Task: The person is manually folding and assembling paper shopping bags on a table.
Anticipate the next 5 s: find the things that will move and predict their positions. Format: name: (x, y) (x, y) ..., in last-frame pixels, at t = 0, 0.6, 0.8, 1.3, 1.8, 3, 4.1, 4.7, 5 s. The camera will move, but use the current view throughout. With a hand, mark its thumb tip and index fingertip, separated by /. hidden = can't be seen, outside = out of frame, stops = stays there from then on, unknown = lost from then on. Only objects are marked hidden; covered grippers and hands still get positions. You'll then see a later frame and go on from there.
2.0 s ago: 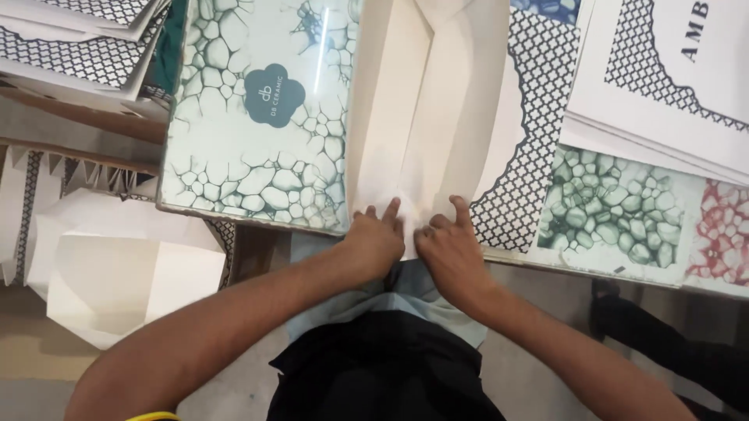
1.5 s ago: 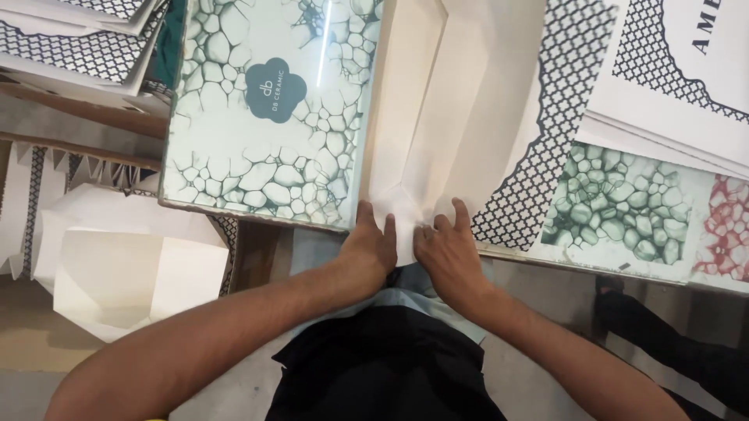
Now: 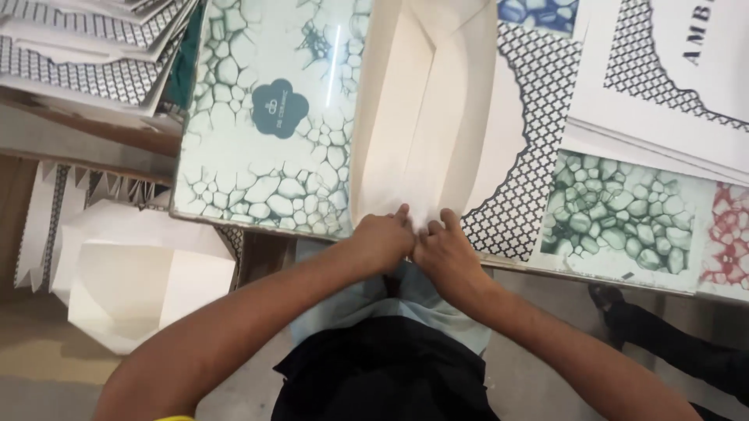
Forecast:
white AMBER paper bag with folded base: (454, 123) (446, 117) (449, 110) (448, 116) (446, 101) (450, 108) (446, 112) (435, 172) (431, 179)
left hand: (403, 243)/(408, 213) (364, 230)/(364, 228) (364, 218)/(363, 221) (371, 214)/(368, 221) (394, 197)/(400, 164) (407, 176)/(415, 138) (408, 170)/(396, 124) (403, 208)/(397, 162) (408, 57)/(424, 47)
right hand: (431, 251)/(419, 228) (435, 231)/(422, 230) (441, 222)/(431, 223) (442, 216)/(432, 222) (426, 209)/(436, 183) (442, 183)/(435, 153) (429, 199)/(436, 157) (471, 62)/(468, 61) (450, 78)/(455, 73)

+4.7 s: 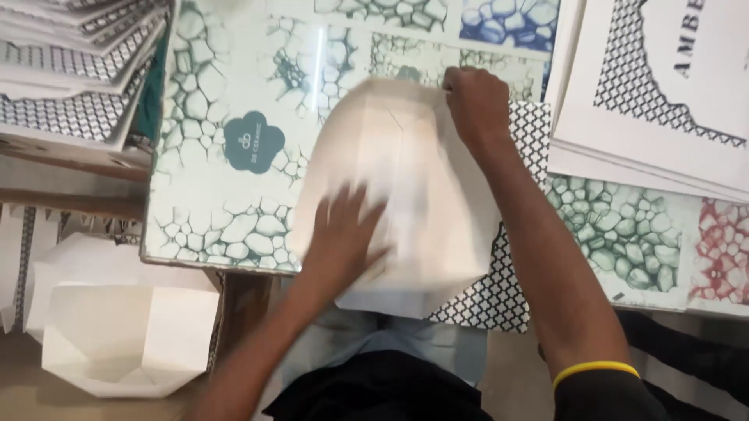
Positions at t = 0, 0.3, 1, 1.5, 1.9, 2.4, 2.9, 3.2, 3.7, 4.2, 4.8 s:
white AMBER paper bag with folded base: (421, 205) (418, 210) (419, 203) (417, 201) (415, 201) (410, 201) (417, 197) (429, 199) (443, 200) stops
left hand: (390, 245)/(381, 199) (388, 88)/(404, 77) (401, 144)/(413, 92) (390, 139)/(398, 93) (336, 135)/(313, 90) (340, 270)/(308, 256) (340, 255)/(308, 242) (343, 248)/(310, 211) (381, 252)/(386, 213) (403, 254)/(393, 211) (402, 253)/(400, 212)
right hand: (453, 90)/(450, 90) (432, 105)/(437, 101) (423, 153)/(439, 104) (416, 157)/(435, 97) (398, 140)/(434, 92) (403, 120)/(411, 81) (365, 111)/(368, 74) (372, 111)/(382, 78) (388, 89)/(394, 70) (376, 97)/(384, 73) (385, 75)/(381, 75)

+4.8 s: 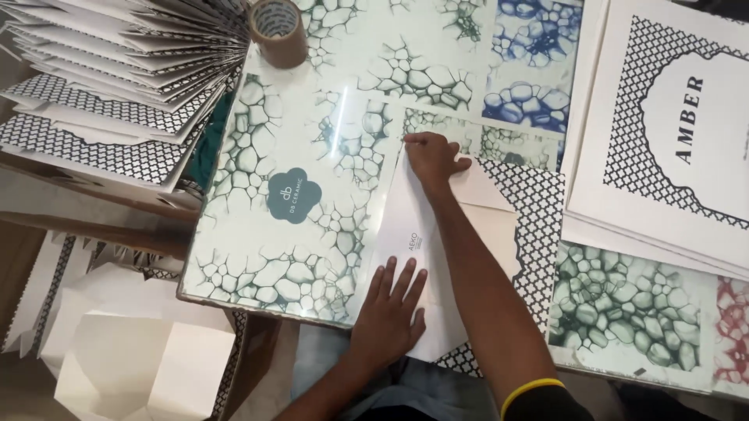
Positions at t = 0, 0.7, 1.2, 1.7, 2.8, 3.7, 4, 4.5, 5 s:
white AMBER paper bag with folded base: (461, 257) (464, 253) (465, 253) (463, 246) (415, 271) (424, 264) (419, 249) (428, 226) (429, 229)
left hand: (420, 308)/(420, 268) (420, 312)/(419, 265) (333, 110)/(358, 180) (317, 141)/(340, 189) (401, 360)/(365, 314) (354, 328)/(363, 297) (372, 327)/(363, 290) (400, 315)/(381, 276) (421, 284)/(411, 304)
right hand: (410, 144)/(407, 143) (414, 163)/(421, 140) (419, 191)/(423, 161) (420, 184)/(423, 162) (482, 204)/(463, 179) (431, 177)/(450, 165) (414, 160)/(446, 133) (373, 254)/(388, 208) (391, 242)/(391, 211)

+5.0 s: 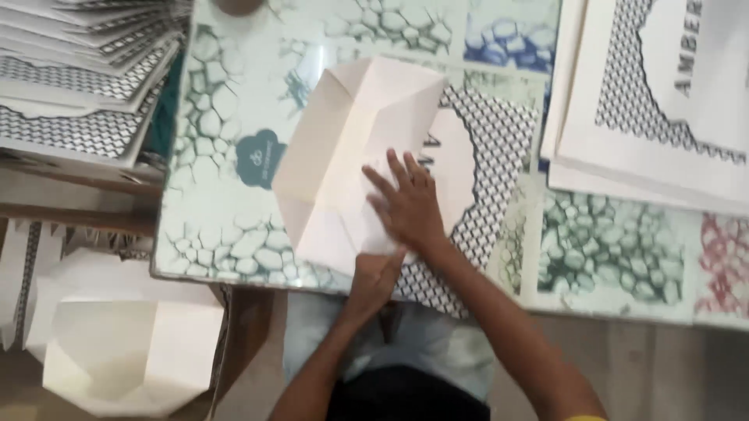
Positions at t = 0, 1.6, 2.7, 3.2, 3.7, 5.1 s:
white AMBER paper bag with folded base: (407, 185) (396, 233) hidden (64, 314) stops
white AMBER paper bag sleeve: (676, 64) (676, 64) (676, 64) (737, 50) (510, 194) (402, 254)
left hand: (401, 241)/(393, 262) (308, 297)/(290, 288) unknown
right hand: (370, 201)/(368, 168) (398, 187)/(429, 153) (519, 172)/(570, 134) (595, 165)/(618, 150) (368, 305)/(374, 285) (475, 136)/(477, 125)

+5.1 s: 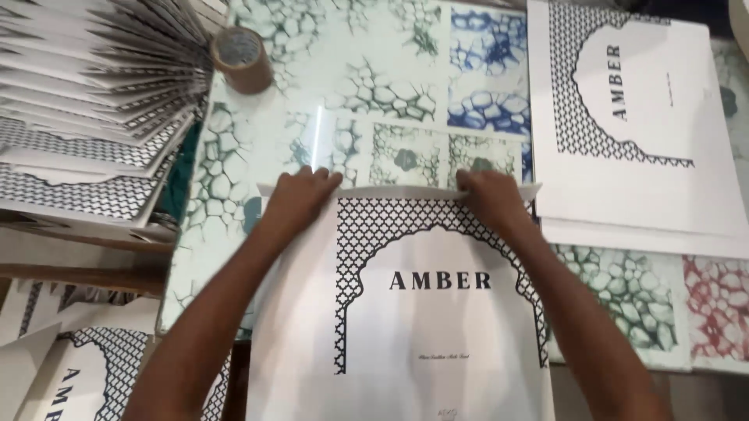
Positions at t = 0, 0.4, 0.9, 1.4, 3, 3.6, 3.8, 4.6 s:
white AMBER paper bag sleeve: (404, 310) (402, 307) (400, 289) (396, 297) (562, 254) (400, 259) (410, 247) (519, 110)
left hand: (321, 193)/(335, 180) (343, 228)/(344, 195) (338, 244)/(333, 198) (331, 235)/(322, 189) (278, 116)/(330, 87) (351, 367)/(379, 341) (366, 345)/(383, 327) (564, 254)/(508, 196)
right hand: (461, 197)/(462, 188) (438, 227)/(434, 198) (460, 235)/(476, 191) (464, 232)/(492, 191) unknown

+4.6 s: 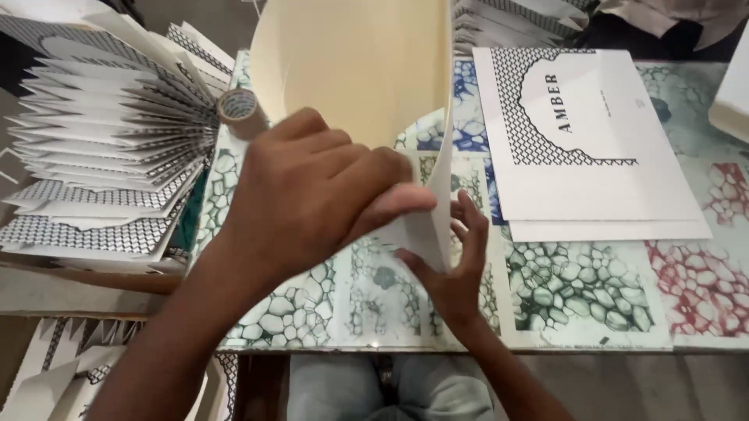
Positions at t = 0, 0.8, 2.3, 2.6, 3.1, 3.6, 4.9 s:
white AMBER paper bag sleeve: (369, 111) (473, 148) (459, 157) (445, 175) (364, 125) (360, 159) (466, 173)
left hand: (427, 205)/(399, 179) (433, 248)/(409, 180) (497, 269)/(448, 246) (457, 253)/(403, 192) (458, 193)/(457, 177) (296, 238)/(205, 195) (373, 291)/(358, 266)
right hand: (406, 250)/(467, 197) (453, 271)/(488, 249) (497, 299)/(516, 260) (548, 298)/(574, 286) (464, 189)/(502, 133) (455, 130)/(474, 73) (509, 293)/(535, 264)

